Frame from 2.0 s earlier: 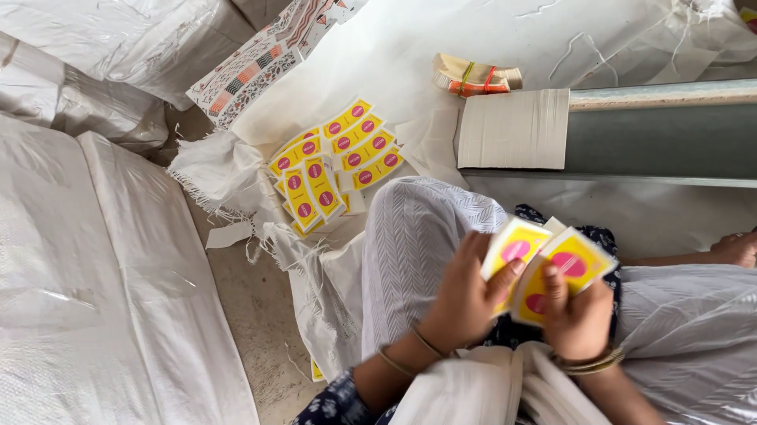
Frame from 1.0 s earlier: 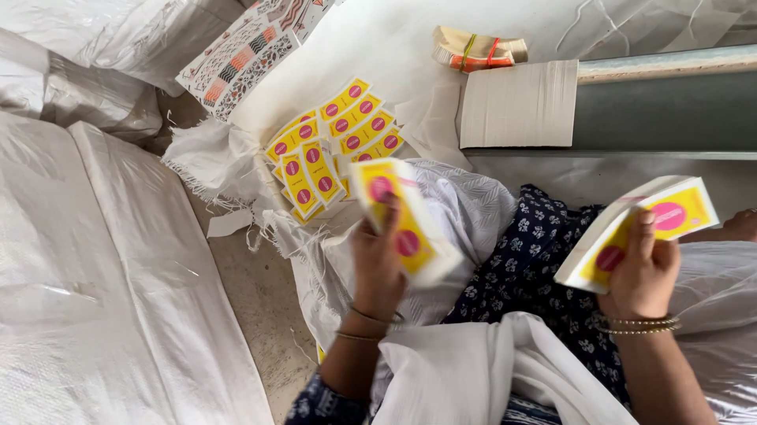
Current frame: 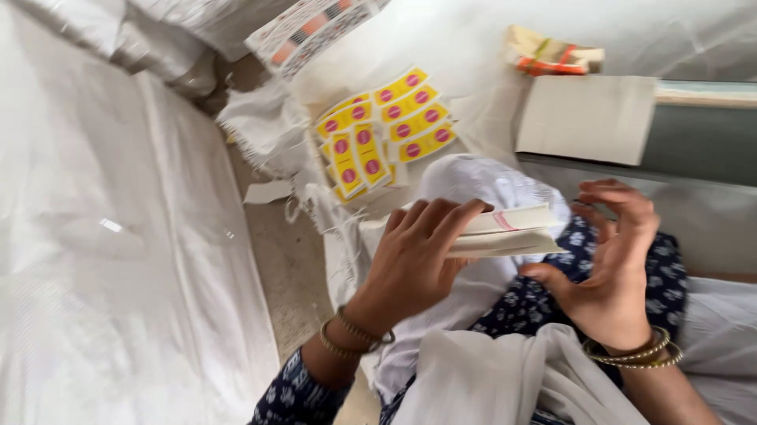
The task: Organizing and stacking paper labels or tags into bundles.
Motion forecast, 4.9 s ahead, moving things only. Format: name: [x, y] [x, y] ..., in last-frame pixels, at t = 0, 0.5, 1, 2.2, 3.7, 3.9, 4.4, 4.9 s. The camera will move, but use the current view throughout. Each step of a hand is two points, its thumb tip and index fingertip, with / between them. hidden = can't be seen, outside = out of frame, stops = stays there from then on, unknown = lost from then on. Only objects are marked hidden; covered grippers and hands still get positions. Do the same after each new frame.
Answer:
yellow label stack with pink circles: [497, 233] [442, 227] [461, 224] [451, 216] [524, 197] [695, 133] [670, 122] [671, 126]
left hand: [474, 257]/[479, 201] [383, 243]/[397, 206] [484, 251]/[454, 178] [456, 254]/[433, 187] [466, 187]/[447, 129] [544, 144]/[538, 94] [675, 138]/[675, 73] [635, 191]/[666, 106]
right hand: [523, 267]/[585, 187] [468, 244]/[466, 194] [471, 247]/[469, 200] [462, 236]/[467, 183] [551, 217]/[535, 201] [682, 150]/[710, 148] [671, 117]/[689, 118] [708, 107]/[718, 109]

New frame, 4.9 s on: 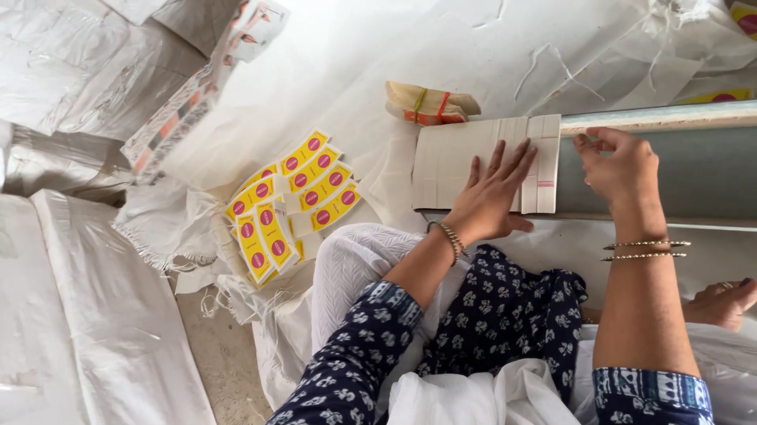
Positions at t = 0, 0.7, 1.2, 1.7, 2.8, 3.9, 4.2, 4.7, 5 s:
yellow label stack with pink circles: [273, 234] [273, 234] [277, 236] [279, 237] [334, 304] [505, 330] [502, 325] [496, 318] [489, 318]
yellow label stack with pink circles: [252, 246] [252, 246] [252, 246] [252, 250] [253, 342] [434, 335] [442, 320] [431, 330] [417, 329]
left hand: [528, 233]/[533, 146] [570, 213]/[569, 149] [276, 211]/[269, 199] [257, 250]/[247, 261] [244, 386]/[228, 331] [437, 353]/[432, 316] [449, 347]/[431, 329] [432, 340]/[412, 328] [407, 331]/[417, 326]
right hand: [577, 136]/[591, 132] [590, 147]/[583, 140] [454, 163]/[452, 159] [277, 256]/[294, 241] [305, 330]/[336, 311] [495, 331]/[494, 305] [478, 326]/[496, 305] [478, 321]/[488, 295] [489, 317]/[478, 295]

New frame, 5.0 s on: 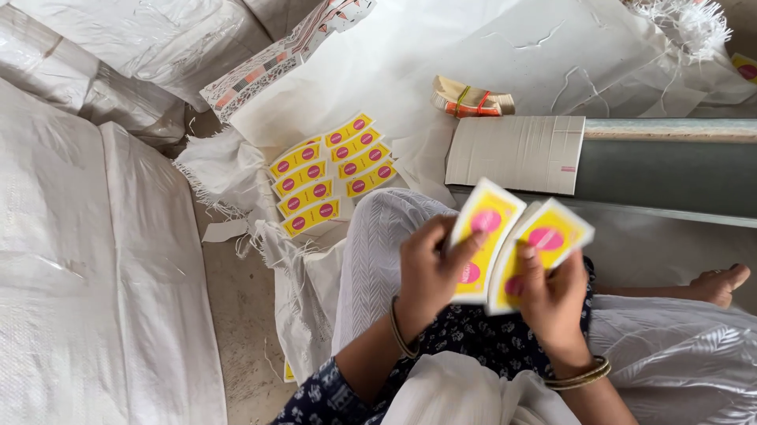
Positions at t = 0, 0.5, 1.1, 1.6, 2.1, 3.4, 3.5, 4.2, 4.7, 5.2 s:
yellow label stack with pink circles: [539, 254] [572, 238] [510, 247] [350, 260] [338, 251] [354, 252] [347, 252] [341, 254] [361, 255] [372, 251]
yellow label stack with pink circles: [480, 242] [412, 219] hidden hidden hidden hidden hidden hidden hidden hidden
left hand: [478, 231]/[481, 239] [397, 212]/[403, 204] [499, 277]/[484, 212] [373, 263]/[374, 226] [329, 255]/[338, 228] [362, 261]/[358, 222] [368, 261]/[345, 212] [310, 255]/[333, 221] [385, 232]/[370, 199] [384, 223]/[377, 194]
right hand: [543, 245]/[532, 233] [589, 225]/[585, 220] [524, 243]/[488, 227] [378, 288]/[369, 220] [378, 262]/[377, 220] [392, 263]/[397, 228] [390, 271]/[392, 218] [374, 263]/[379, 227] [384, 262]/[395, 206] [380, 259]/[420, 195]

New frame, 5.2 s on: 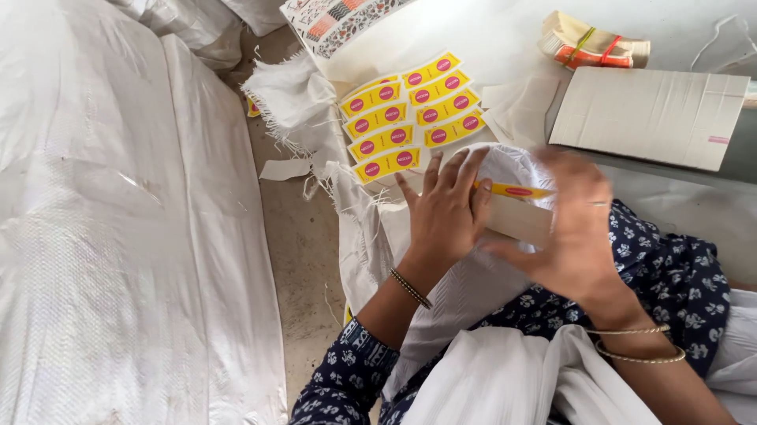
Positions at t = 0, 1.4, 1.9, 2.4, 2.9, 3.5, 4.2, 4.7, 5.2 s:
yellow label stack with pink circles: [511, 213] [465, 211] [582, 173] outside stops
left hand: [486, 182]/[479, 148] [456, 238]/[426, 169] [523, 177]/[519, 109] [721, 122]/[733, 71] [748, 174]/[752, 92] [721, 191]/outside [705, 183]/outside [737, 183]/[755, 100] [695, 166]/outside
right hand: [500, 223]/[569, 152] [473, 229]/[496, 189] [585, 203]/[609, 162] [721, 137]/[756, 153] outside outside outside outside outside

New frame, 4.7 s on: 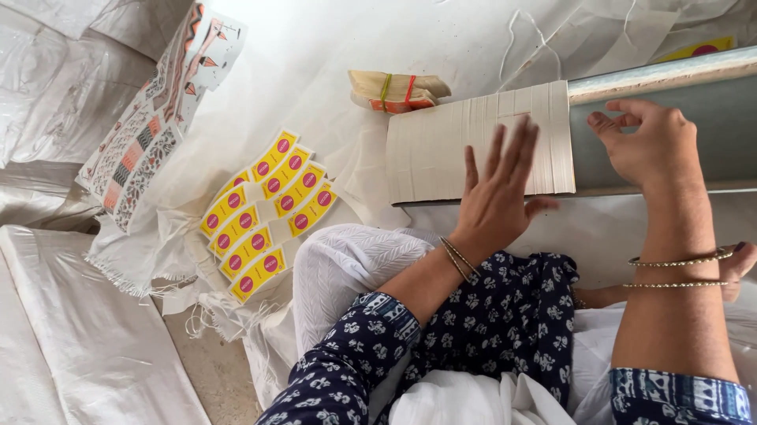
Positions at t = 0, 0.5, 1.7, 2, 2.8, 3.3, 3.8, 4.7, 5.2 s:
left hand: [558, 207]/[534, 129] [524, 194]/[565, 143] [559, 199]/[553, 129] [568, 193]/[567, 126] [474, 147]/[459, 93] [273, 279]/[245, 251] [260, 279]/[248, 257] [300, 262]/[279, 238] [326, 201]/[317, 176]
right hand: [590, 119]/[613, 110] [585, 116]/[612, 107] [586, 136]/[582, 122] [593, 142]/[574, 115] unknown

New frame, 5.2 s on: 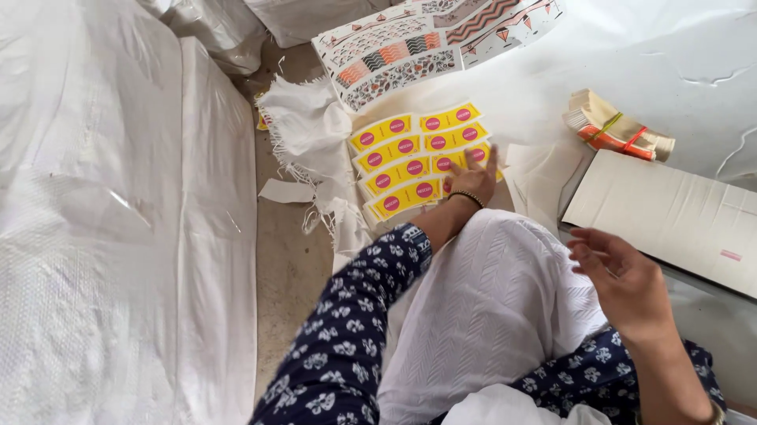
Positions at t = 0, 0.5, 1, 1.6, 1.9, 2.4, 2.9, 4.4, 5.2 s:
three-wide stack of yellow labels: [461, 158] [464, 145] [468, 153] [597, 137] [642, 352] outside outside [744, 286] outside
left hand: [483, 176]/[489, 150] [470, 163]/[466, 139] [434, 145]/[421, 116] [428, 147]/[416, 117] [527, 204]/[524, 192] [736, 371]/[743, 340] outside [725, 293]/[703, 280] outside/[740, 318]
right hand: [577, 246]/[574, 233] [491, 105]/[489, 125] [452, 134]/[468, 131] [615, 107]/[621, 114] [663, 313]/[675, 321] outside outside outside outside

